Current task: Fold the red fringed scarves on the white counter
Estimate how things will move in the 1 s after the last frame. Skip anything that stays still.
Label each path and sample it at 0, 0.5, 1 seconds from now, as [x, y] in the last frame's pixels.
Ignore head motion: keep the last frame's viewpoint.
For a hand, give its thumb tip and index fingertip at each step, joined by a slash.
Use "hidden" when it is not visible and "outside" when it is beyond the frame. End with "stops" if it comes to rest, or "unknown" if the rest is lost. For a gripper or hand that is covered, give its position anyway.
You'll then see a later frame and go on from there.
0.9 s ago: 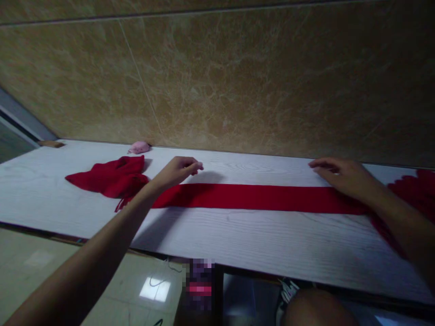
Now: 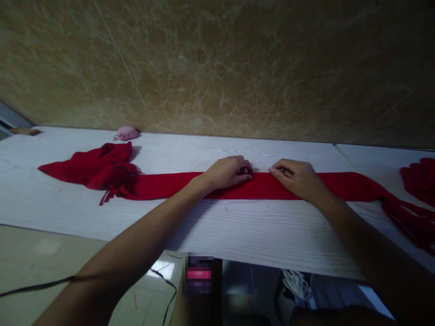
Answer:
long red fringed scarf: [261, 186] [264, 192] [268, 197]
left hand: [249, 177]/[251, 174] [263, 204]/[258, 197] [259, 199]/[261, 197]
right hand: [270, 170]/[271, 175] [265, 175]/[269, 181] [275, 181]/[277, 187]

